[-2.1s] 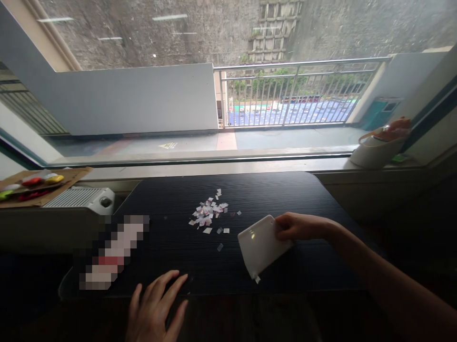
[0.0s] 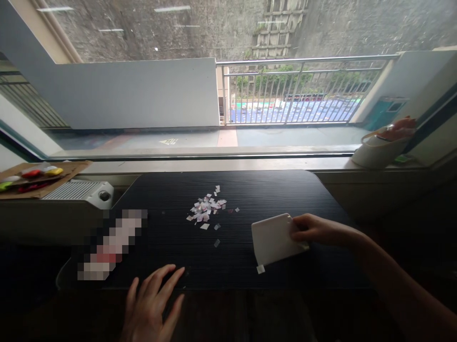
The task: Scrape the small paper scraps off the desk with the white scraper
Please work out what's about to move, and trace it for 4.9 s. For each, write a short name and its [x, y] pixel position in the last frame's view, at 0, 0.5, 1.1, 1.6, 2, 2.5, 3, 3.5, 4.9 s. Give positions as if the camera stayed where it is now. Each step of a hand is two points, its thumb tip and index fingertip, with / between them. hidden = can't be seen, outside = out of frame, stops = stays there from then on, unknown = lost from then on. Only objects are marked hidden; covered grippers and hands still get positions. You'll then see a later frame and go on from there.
white scraper: [276, 239] [282, 254] [251, 217] [246, 223] [239, 234] [235, 249] [237, 249] [230, 244] [229, 206]
white paper scrap: [261, 269] [268, 291] hidden hidden hidden hidden hidden hidden hidden
gray paper scrap: [217, 227] [217, 227] [217, 227] [217, 227] [217, 227] [217, 227] [217, 227] [204, 277] hidden
gray paper scrap: [216, 243] [216, 243] [216, 243] [216, 243] [216, 243] [208, 278] [208, 281] hidden hidden
right hand: [292, 240]/[293, 240] [300, 254]/[297, 254] [264, 223]/[264, 223] [255, 231]/[256, 231] [250, 240]/[250, 241] [247, 252]/[244, 253] [249, 248]/[247, 250] [243, 246]/[242, 249] [241, 215]/[242, 218]

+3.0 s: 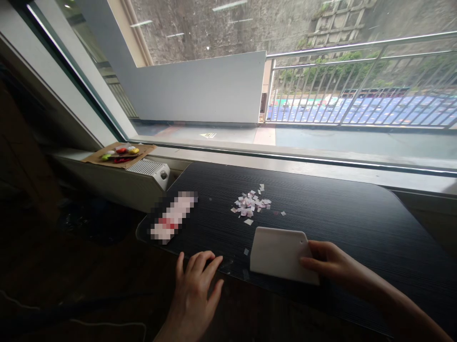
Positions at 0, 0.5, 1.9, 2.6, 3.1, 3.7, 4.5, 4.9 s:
white scraper: [281, 254] [272, 246] [275, 206] [274, 218] [288, 220] [287, 227] [292, 230] [355, 251]
gray paper scrap: [246, 252] [246, 270] hidden hidden hidden hidden hidden hidden
large white paper scrap: [248, 221] [248, 221] [248, 221] [248, 221] [248, 221] [248, 221] [264, 241] [308, 277]
white paper scrap: hidden hidden hidden hidden [257, 226] [260, 229] [274, 232] [274, 232]
white paper scrap: hidden hidden hidden [245, 228] [257, 231] stops
left hand: [211, 277]/[223, 259] [210, 277]/[222, 259] [210, 278]/[222, 258] [210, 278]/[222, 258] [213, 271]/[222, 257] [224, 258]/[232, 251] [220, 263]/[228, 252] [218, 263]/[226, 252]
right hand: [297, 257]/[292, 259] [288, 253]/[285, 255] [288, 219]/[287, 222] [292, 227]/[289, 231] [304, 232]/[299, 234] [310, 236]/[307, 242] [316, 242]/[318, 252] [387, 268]/[384, 274]

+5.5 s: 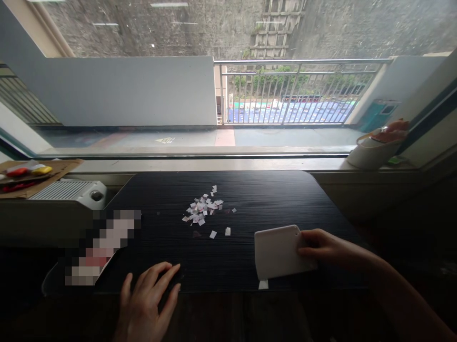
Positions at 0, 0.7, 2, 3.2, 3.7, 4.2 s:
white scraper: [281, 252] [257, 219] [268, 233] [254, 202] [251, 203] [259, 227]
right hand: [296, 252]/[291, 253] [272, 229]/[272, 231] [286, 239]/[287, 243] [265, 207]/[265, 209] [263, 209]/[263, 212] [273, 236]/[272, 239]

